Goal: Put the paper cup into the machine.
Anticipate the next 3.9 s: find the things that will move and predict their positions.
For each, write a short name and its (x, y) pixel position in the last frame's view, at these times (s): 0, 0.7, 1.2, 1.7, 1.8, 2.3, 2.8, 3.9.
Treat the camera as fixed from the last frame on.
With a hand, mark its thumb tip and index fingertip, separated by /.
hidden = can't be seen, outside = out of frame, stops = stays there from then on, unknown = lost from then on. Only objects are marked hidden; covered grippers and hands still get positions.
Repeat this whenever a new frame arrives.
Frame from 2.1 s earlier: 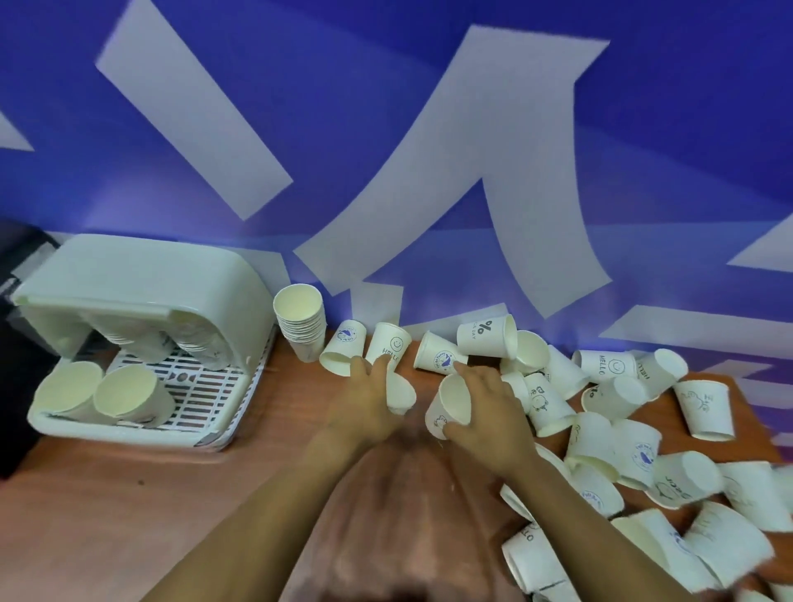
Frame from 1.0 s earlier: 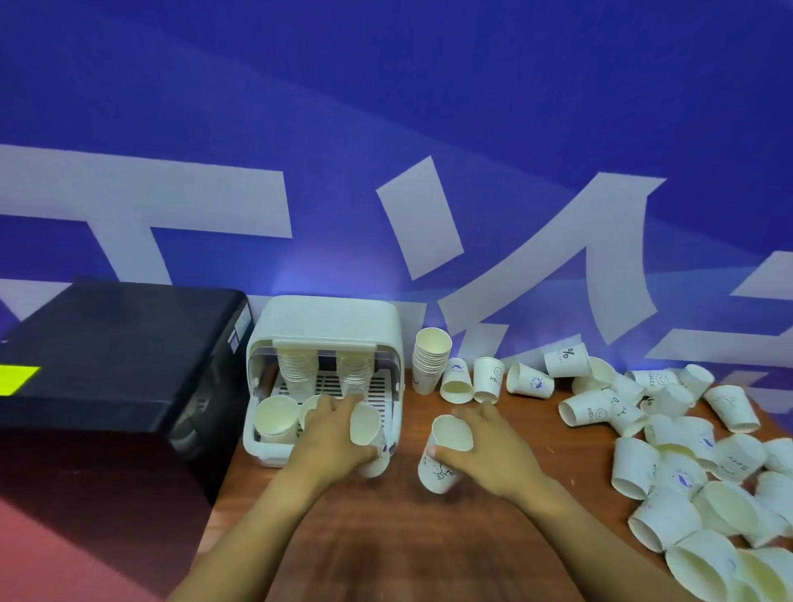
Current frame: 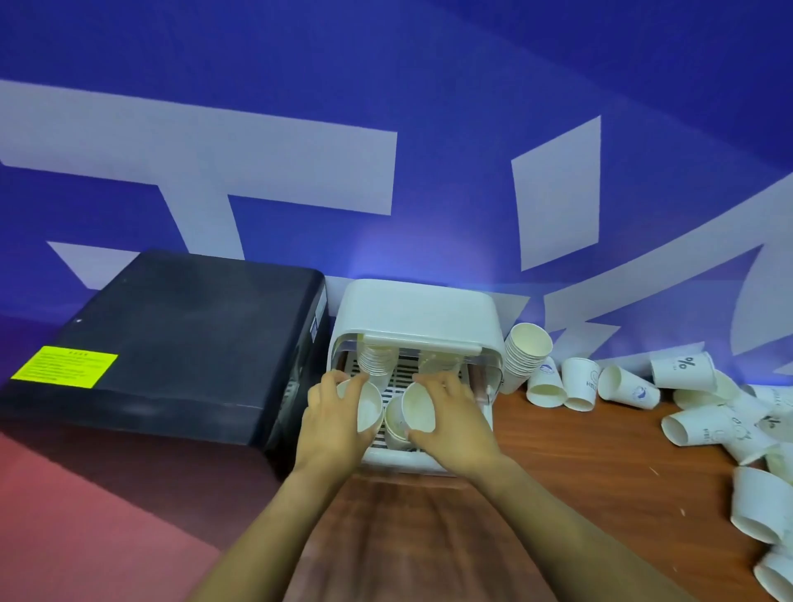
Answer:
white paper cup: (367, 406) (366, 417) (355, 417) stops
white paper cup with dark print: (413, 411) (404, 423) (398, 420) stops
left hand: (379, 418)/(364, 368) (381, 433)/(362, 373) (478, 506)/(463, 430) outside/(676, 549) outside/(727, 584) outside outside outside
right hand: (405, 428)/(414, 371) (403, 442)/(412, 386) (522, 556)/(524, 493) outside outside outside outside outside

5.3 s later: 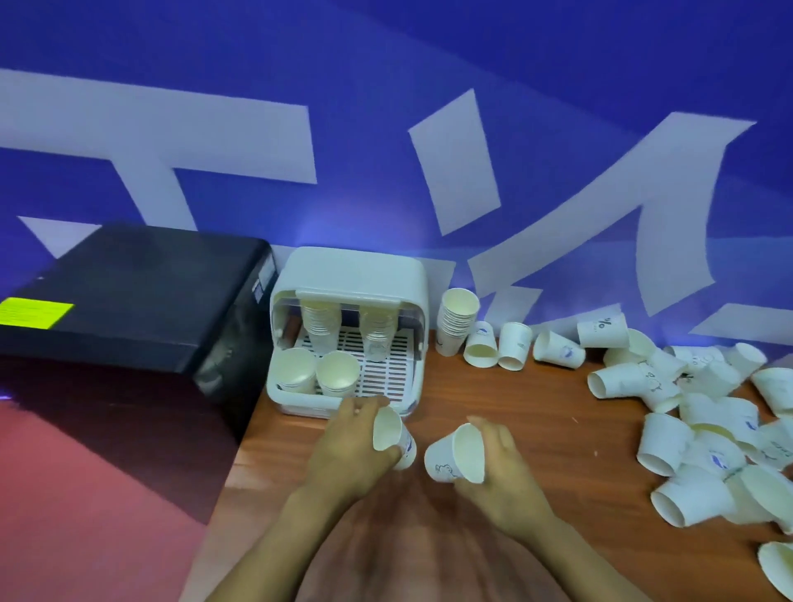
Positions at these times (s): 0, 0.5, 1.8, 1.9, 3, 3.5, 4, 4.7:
white paper cup with blue logo: (394, 436) (276, 349) (292, 365) stops
white paper cup with cartoon print: (455, 456) (345, 364) (334, 371) stops
white paper cup with blue logo: (481, 344) (481, 344) (481, 344) (481, 344) (481, 344) (481, 344) (485, 345) (480, 368)
white paper cup with HELLO smiley: (514, 345) (514, 345) (514, 345) (514, 345) (514, 345) (514, 343) (514, 350) (538, 354)
left hand: (402, 443)/(389, 395) (279, 353)/(272, 311) (349, 407)/(346, 351) (368, 417)/(366, 359) (514, 371)/(493, 334) (505, 356)/(482, 324) (494, 359)/(477, 341) (497, 373)/(477, 330)
right hand: (457, 483)/(467, 414) (330, 375)/(355, 322) (396, 436)/(411, 395) (418, 440)/(434, 399) (552, 360)/(554, 331) (513, 339)/(528, 320) (509, 351)/(522, 325) (530, 357)/(546, 320)

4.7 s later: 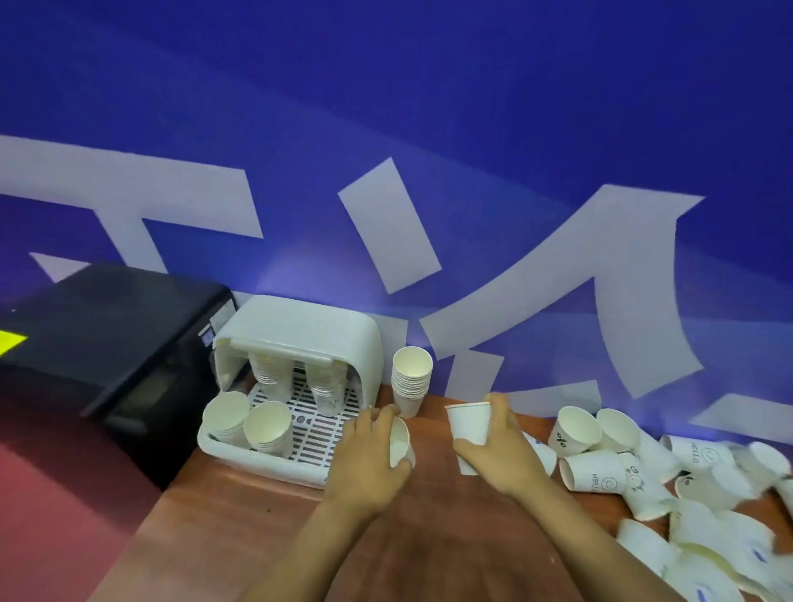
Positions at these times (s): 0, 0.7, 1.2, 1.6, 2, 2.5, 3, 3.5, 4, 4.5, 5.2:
white paper cup with blue logo: (399, 443) (257, 430) (192, 402) (219, 396) (235, 404) (235, 415) (227, 410) stops
white paper cup with HELLO smiley: (470, 434) (334, 434) (250, 417) (260, 402) (264, 414) (269, 425) stops
left hand: (410, 452)/(399, 400) (254, 442)/(256, 380) (178, 407)/(190, 353) (209, 402)/(223, 357) (227, 411)/(241, 368) (222, 434)/(239, 378) (242, 457)/(255, 394) (353, 500)/(360, 430) (482, 515)/(483, 444) (505, 472)/(510, 417) (505, 462)/(511, 412)
right hand: (454, 438)/(481, 396) (312, 422)/(354, 401) (221, 430)/(262, 372) (236, 419)/(271, 368) (237, 419)/(282, 379) (233, 453)/(292, 400) (285, 501)/(326, 453) (422, 536)/(450, 488) (549, 519)/(559, 471) (573, 452)/(582, 411) (560, 440)/(573, 401)

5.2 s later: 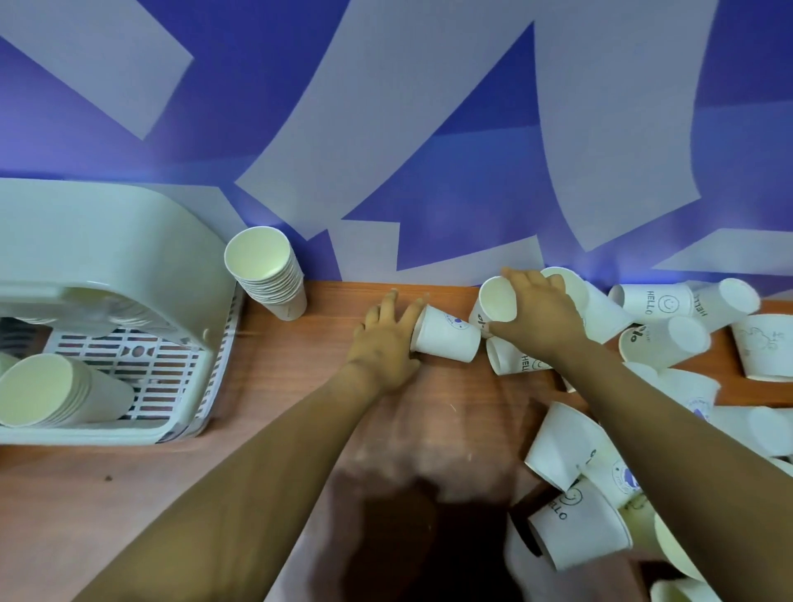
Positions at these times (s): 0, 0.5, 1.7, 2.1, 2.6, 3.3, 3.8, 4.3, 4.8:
white paper cup with blue logo: (446, 335) (421, 346) outside outside outside outside stops
white paper cup with percent sign: (494, 305) (490, 310) (43, 442) outside (8, 384) (34, 391) stops
left hand: (416, 359)/(423, 294) (406, 375)/(392, 319) outside outside outside outside outside/(152, 550) outside outside/(538, 534)
right hand: (484, 322)/(505, 266) (478, 330)/(505, 266) outside/(39, 383) outside outside/(10, 329) (38, 510)/(96, 433) outside/(303, 558) outside/(501, 596) outside/(648, 555)

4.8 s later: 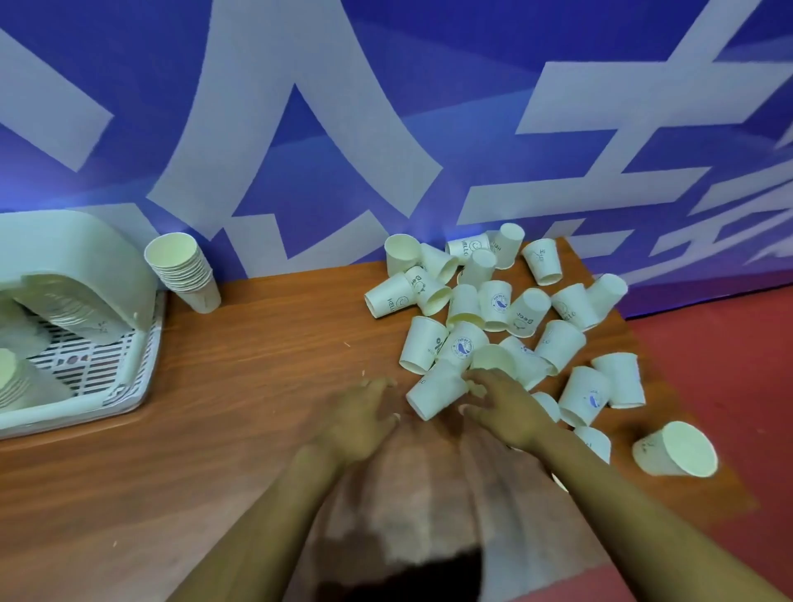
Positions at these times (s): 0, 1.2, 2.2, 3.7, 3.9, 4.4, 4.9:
white paper cup with HELLO smiley: (436, 391) (407, 382) (118, 438) outside outside stops
white paper cup: (493, 364) (471, 365) (252, 419) outside stops
left hand: (398, 414)/(395, 380) (417, 406)/(395, 350) (133, 467)/(97, 392) outside outside (4, 430)/(4, 360) (215, 463)/(214, 401)
right hand: (458, 407)/(462, 374) (458, 383)/(476, 330) (221, 452)/(251, 369) outside outside (75, 434)/(106, 372) (286, 435)/(299, 385)

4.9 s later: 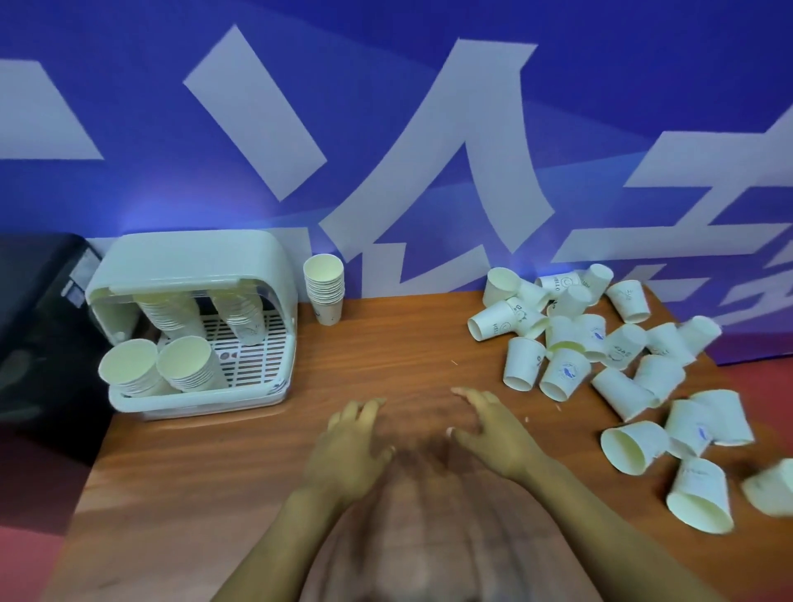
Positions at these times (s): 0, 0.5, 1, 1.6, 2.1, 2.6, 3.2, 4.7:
white paper cup with percent sign: (523, 364) (523, 364) (523, 364) (537, 362) (517, 345) (439, 381) (226, 411) hidden
white paper cup with blue logo: (565, 374) (565, 374) (565, 374) (556, 378) (569, 361) (495, 377) (322, 387) (179, 359)
left hand: (394, 446)/(385, 394) (467, 403)/(455, 369) (523, 365)/(505, 336) (544, 360)/(522, 332) (531, 361)/(501, 324) (452, 400)/(428, 344) (231, 421)/(212, 369) (145, 381)/(128, 321)
right hand: (446, 430)/(449, 388) (513, 406)/(513, 377) (574, 362)/(584, 346) (561, 355)/(578, 337) (564, 353)/(576, 317) (492, 390)/(506, 356) (317, 399)/(335, 356) (184, 382)/(205, 331)

